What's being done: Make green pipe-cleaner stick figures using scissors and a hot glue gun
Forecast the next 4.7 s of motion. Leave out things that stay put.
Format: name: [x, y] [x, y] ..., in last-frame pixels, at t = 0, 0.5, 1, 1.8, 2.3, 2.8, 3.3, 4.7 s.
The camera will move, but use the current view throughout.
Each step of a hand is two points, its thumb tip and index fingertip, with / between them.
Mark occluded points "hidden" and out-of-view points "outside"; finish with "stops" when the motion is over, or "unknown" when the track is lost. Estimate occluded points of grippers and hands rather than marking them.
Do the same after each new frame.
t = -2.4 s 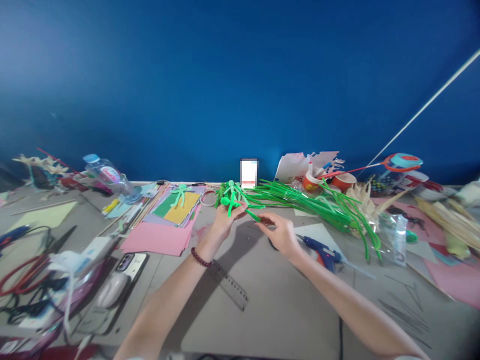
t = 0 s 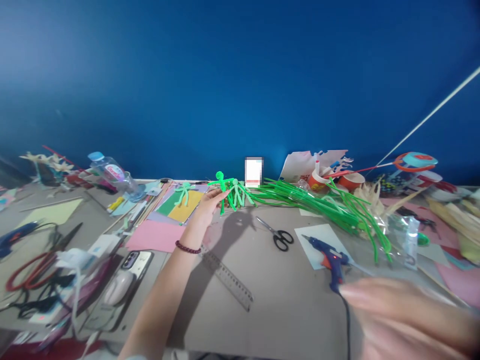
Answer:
green pipe-cleaner stick figure: [222, 185] [231, 189] [232, 191] [243, 195] [250, 198] [253, 198] [256, 195] [262, 194]

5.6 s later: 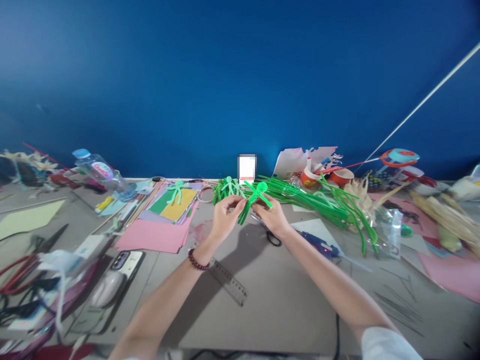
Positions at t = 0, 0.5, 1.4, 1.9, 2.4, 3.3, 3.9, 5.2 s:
green pipe-cleaner stick figure: [255, 196] [257, 201] [262, 202] [260, 202] [260, 202] [261, 202] [260, 201] [257, 206]

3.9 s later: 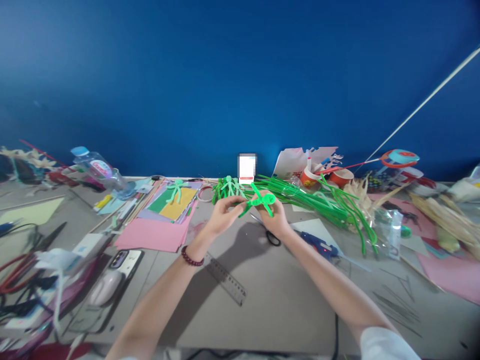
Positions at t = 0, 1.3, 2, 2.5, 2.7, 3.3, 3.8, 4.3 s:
short green pipe-cleaner piece: hidden [238, 221] hidden hidden hidden hidden hidden [234, 203]
right hand: [256, 204]/[253, 204] [248, 212]/[251, 213] [254, 206]/[255, 208] stops

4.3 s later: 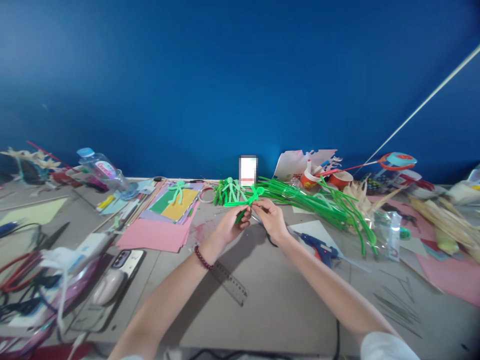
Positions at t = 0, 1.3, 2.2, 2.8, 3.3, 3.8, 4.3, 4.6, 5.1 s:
green pipe-cleaner stick figure: [253, 198] [255, 198] [258, 214] [257, 218] [256, 215] [255, 216] [254, 217] [254, 217] [260, 219]
short green pipe-cleaner piece: [235, 204] hidden [269, 247] [267, 253] stops
left hand: [250, 208]/[249, 212] [246, 208]/[250, 207] [251, 219]/[253, 220] [249, 225]/[251, 227] [251, 224]/[251, 226] [251, 225]/[251, 226] [250, 226]/[249, 229] [247, 223]/[248, 229] [250, 227]/[254, 225]
right hand: [254, 207]/[251, 206] [252, 206]/[251, 208] [254, 218]/[257, 222] [253, 223]/[254, 226] stops

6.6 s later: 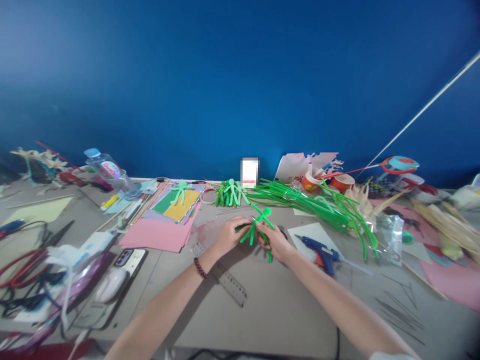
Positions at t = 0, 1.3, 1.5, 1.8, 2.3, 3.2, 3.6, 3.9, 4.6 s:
green pipe-cleaner stick figure: [259, 219] [262, 218] [262, 219] [258, 216] [257, 215] [256, 215] [251, 213] stops
short green pipe-cleaner piece: [269, 251] [272, 251] [272, 255] [269, 254] [265, 248] [268, 226] [264, 223] [261, 225] [266, 230]

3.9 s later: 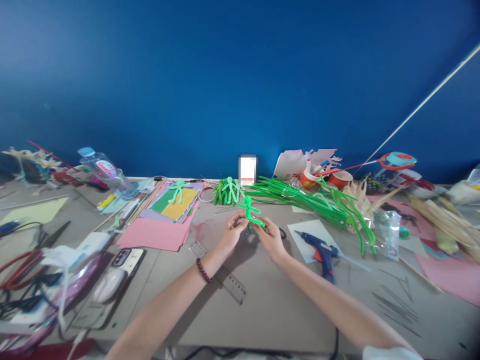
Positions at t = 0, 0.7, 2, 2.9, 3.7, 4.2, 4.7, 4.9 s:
short green pipe-cleaner piece: [259, 223] [264, 227] [265, 227] [259, 241] [260, 229] [262, 229] [262, 240] [267, 223]

